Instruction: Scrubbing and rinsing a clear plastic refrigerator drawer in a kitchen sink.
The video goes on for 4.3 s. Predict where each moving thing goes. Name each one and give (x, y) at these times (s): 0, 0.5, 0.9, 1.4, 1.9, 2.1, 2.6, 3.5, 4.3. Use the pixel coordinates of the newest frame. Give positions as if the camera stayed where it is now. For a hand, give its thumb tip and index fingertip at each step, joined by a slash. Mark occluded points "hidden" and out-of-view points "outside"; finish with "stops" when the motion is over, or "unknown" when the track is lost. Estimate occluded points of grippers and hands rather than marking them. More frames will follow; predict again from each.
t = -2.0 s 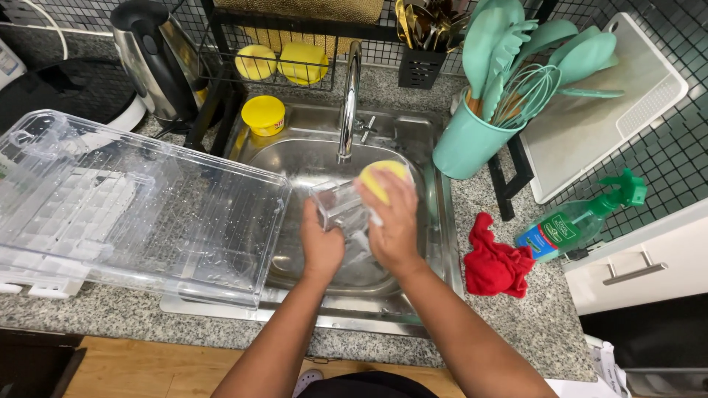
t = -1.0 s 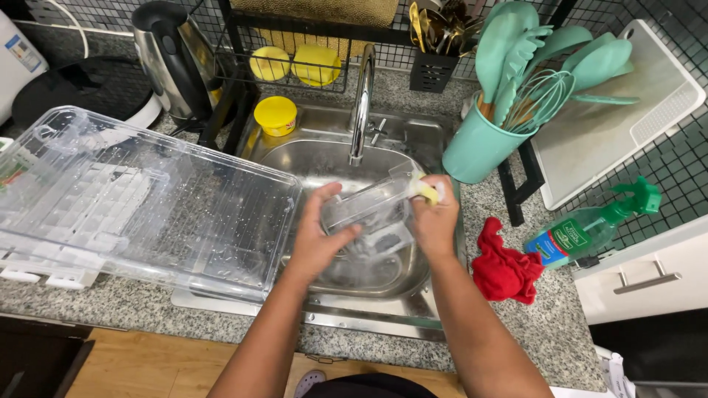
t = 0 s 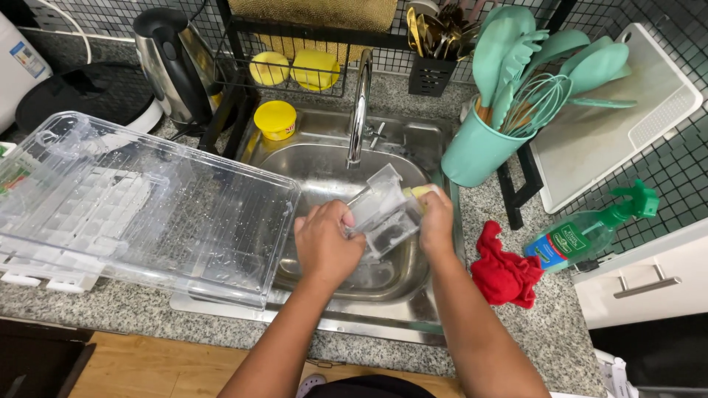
small clear plastic refrigerator drawer: (378, 214) (379, 210) (388, 221) (396, 223) (403, 206) (393, 211) (368, 208) (383, 211) (380, 211)
round yellow sponge: (421, 195) (421, 194) (436, 190) (459, 203) (471, 202) (463, 205) (464, 195) (371, 205) (369, 212)
left hand: (358, 235)/(348, 225) (354, 232)/(347, 230) (363, 244)/(361, 247) (363, 261)/(368, 252) (357, 235)/(330, 227) (370, 237)/(356, 229) (355, 230)/(324, 213) (349, 227)/(335, 209) (344, 220)/(333, 214)
right hand: (426, 197)/(417, 191) (432, 188)/(424, 188) (442, 175)/(427, 182) (465, 195)/(456, 191) (478, 194)/(469, 187) (470, 196)/(460, 188) (461, 195)/(468, 191) (364, 230)/(373, 199) (367, 237)/(374, 205)

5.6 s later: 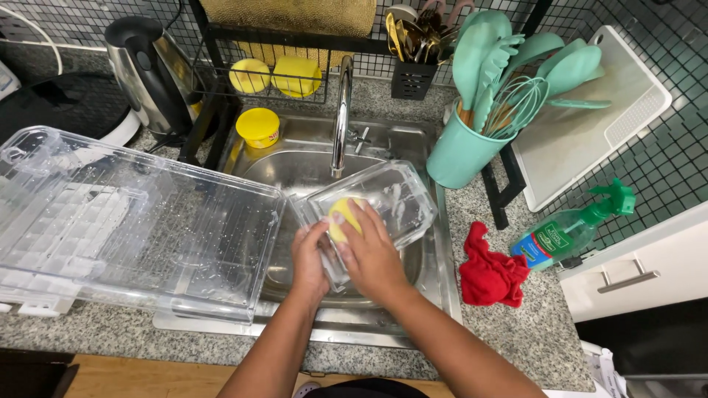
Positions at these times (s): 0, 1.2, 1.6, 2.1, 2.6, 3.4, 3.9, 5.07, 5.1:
round yellow sponge: (346, 219) (354, 220) (362, 215) (400, 198) (409, 194) (347, 219) stops
right hand: (345, 244)/(342, 215) (346, 238)/(357, 216) (363, 225)/(379, 202) (394, 206)/(415, 185) (398, 201)/(418, 184) (346, 233)/(357, 210) (351, 232)/(361, 215) (350, 234)/(360, 209) (347, 239)/(354, 213)

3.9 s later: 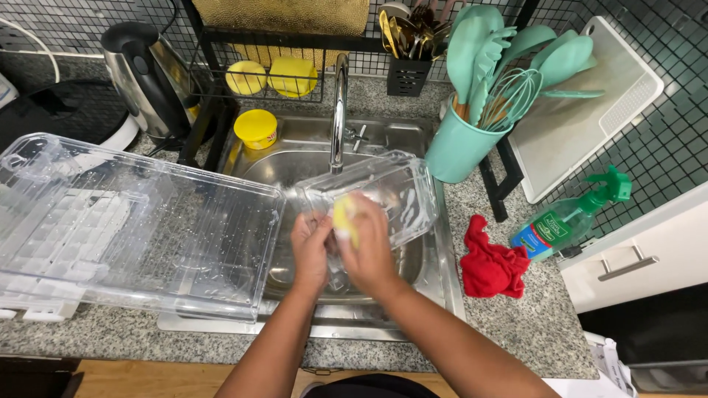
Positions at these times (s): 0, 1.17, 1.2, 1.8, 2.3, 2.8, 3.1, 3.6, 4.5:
small clear plastic refrigerator drawer: (365, 210) (362, 215) (363, 216) (355, 222) (363, 226) stops
round yellow sponge: (346, 218) (347, 217) (348, 217) (395, 171) (371, 196) (356, 203) (371, 191) (352, 205) (382, 192)
left hand: (327, 215)/(324, 219) (328, 217)/(322, 224) (327, 217)/(321, 224) (341, 234)/(329, 225) (349, 242)/(329, 237) (351, 240)/(329, 237) (347, 239)/(324, 237) (350, 240)/(331, 232) (350, 241)/(335, 227)
right hand: (349, 228)/(359, 211) (349, 231)/(358, 206) (346, 236)/(352, 210) (400, 180)/(401, 168) (373, 202)/(365, 190) (358, 209)/(346, 191) (369, 197)/(369, 190) (349, 212)/(344, 201) (370, 198)/(371, 186)

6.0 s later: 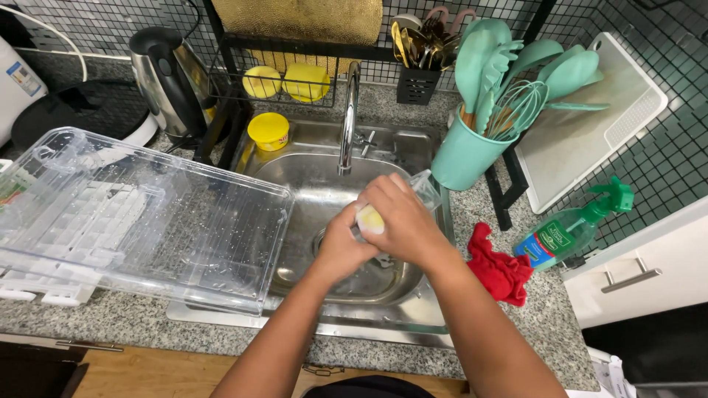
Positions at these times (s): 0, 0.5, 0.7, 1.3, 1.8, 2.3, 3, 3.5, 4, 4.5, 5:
small clear plastic refrigerator drawer: (389, 216) (385, 221) (384, 221) (373, 228) (377, 226) (373, 232) (369, 227) (383, 228) (384, 217) (378, 219) (379, 220)
round yellow sponge: (372, 219) (429, 179) (425, 181) (377, 205) (374, 213) (395, 198) (390, 210) (372, 212) (394, 201) (435, 181) (390, 197)
left hand: (388, 244)/(377, 203) (376, 248)/(360, 229) (379, 249)/(366, 224) (374, 248)/(361, 224) (373, 246)/(365, 218) (374, 248)/(357, 231) (352, 242)/(348, 236) (364, 240)/(362, 216) (379, 241)/(358, 219) (352, 222)/(346, 212) (361, 222)/(350, 219)
right hand: (366, 227)/(364, 202) (420, 181)/(429, 162) (417, 184)/(430, 170) (378, 207)/(376, 195) (373, 215)/(379, 198) (395, 192)/(401, 187) (378, 218)/(396, 198) (363, 229)/(367, 206) (393, 211)/(392, 196) (427, 186)/(433, 177) (385, 201)/(388, 191)

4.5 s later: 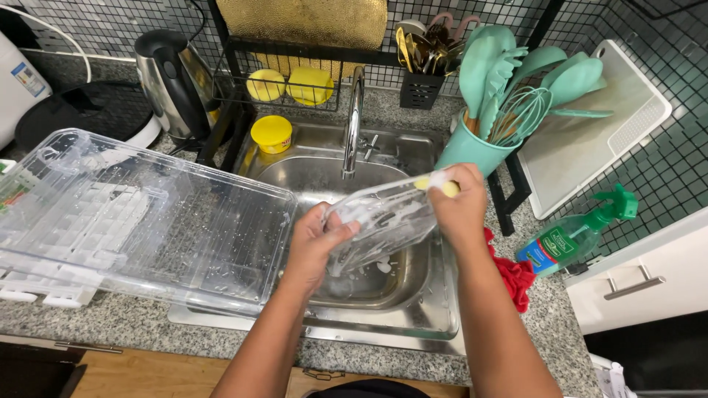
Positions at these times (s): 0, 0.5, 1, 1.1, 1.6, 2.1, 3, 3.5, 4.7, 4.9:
small clear plastic refrigerator drawer: (382, 223) (382, 224) (391, 223) (395, 226) (390, 238) (370, 239) (370, 224) (370, 232) (377, 235) (378, 234)
round yellow sponge: (438, 186) (393, 202) (450, 182) (463, 177) (442, 181) (395, 206) (391, 186) (396, 188) (408, 182) (407, 182)
left hand: (355, 225)/(349, 216) (364, 226)/(353, 222) (354, 230)/(356, 216) (356, 235)/(358, 230) (384, 241)/(379, 247) (384, 210)/(381, 216) (369, 188)/(368, 198) (363, 194)/(362, 209) (349, 194)/(356, 216) (350, 195)/(355, 217)
right hand: (430, 191)/(436, 182) (388, 206)/(391, 195) (440, 185)/(450, 168) (449, 181)/(456, 166) (437, 182)/(439, 165) (390, 201)/(388, 189) (406, 194)/(406, 196) (407, 199)/(399, 171) (417, 185)/(422, 177) (420, 187)/(425, 178)

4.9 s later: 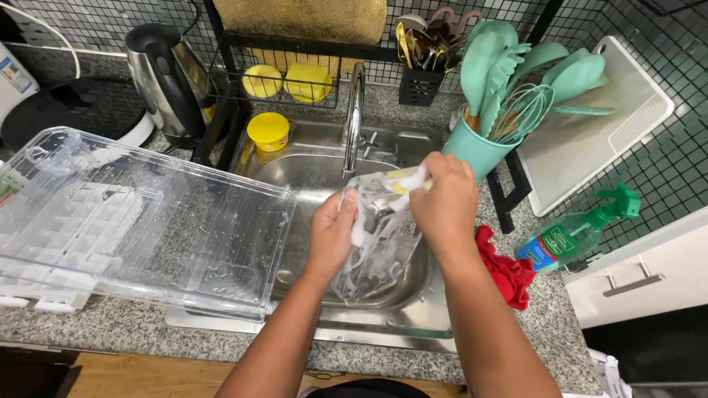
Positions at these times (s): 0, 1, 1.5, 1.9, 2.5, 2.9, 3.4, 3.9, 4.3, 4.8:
small clear plastic refrigerator drawer: (378, 234) (376, 227) (373, 230) (371, 229) (371, 227) (374, 214) (365, 219) (380, 225) (381, 230) (377, 238)
round yellow sponge: (408, 181) (410, 175) (382, 183) (398, 175) (408, 181) (415, 194) (399, 202) (369, 206) (419, 213) (407, 221)
left hand: (350, 195)/(355, 217) (330, 194)/(344, 208) (323, 197)/(341, 207) (315, 198)/(334, 215) (325, 207)/(341, 204) (338, 205)/(340, 215) (318, 195)/(332, 201) (349, 204)/(357, 209) (372, 220)/(368, 224) (375, 229)/(371, 224)
right hand: (421, 187)/(426, 177) (419, 205)/(423, 172) (394, 207)/(393, 177) (416, 194)/(416, 171) (444, 173)/(438, 169) (433, 175)/(438, 167) (434, 166)/(424, 179) (370, 193)/(371, 185) (420, 179)/(439, 181) (398, 195)/(403, 191)

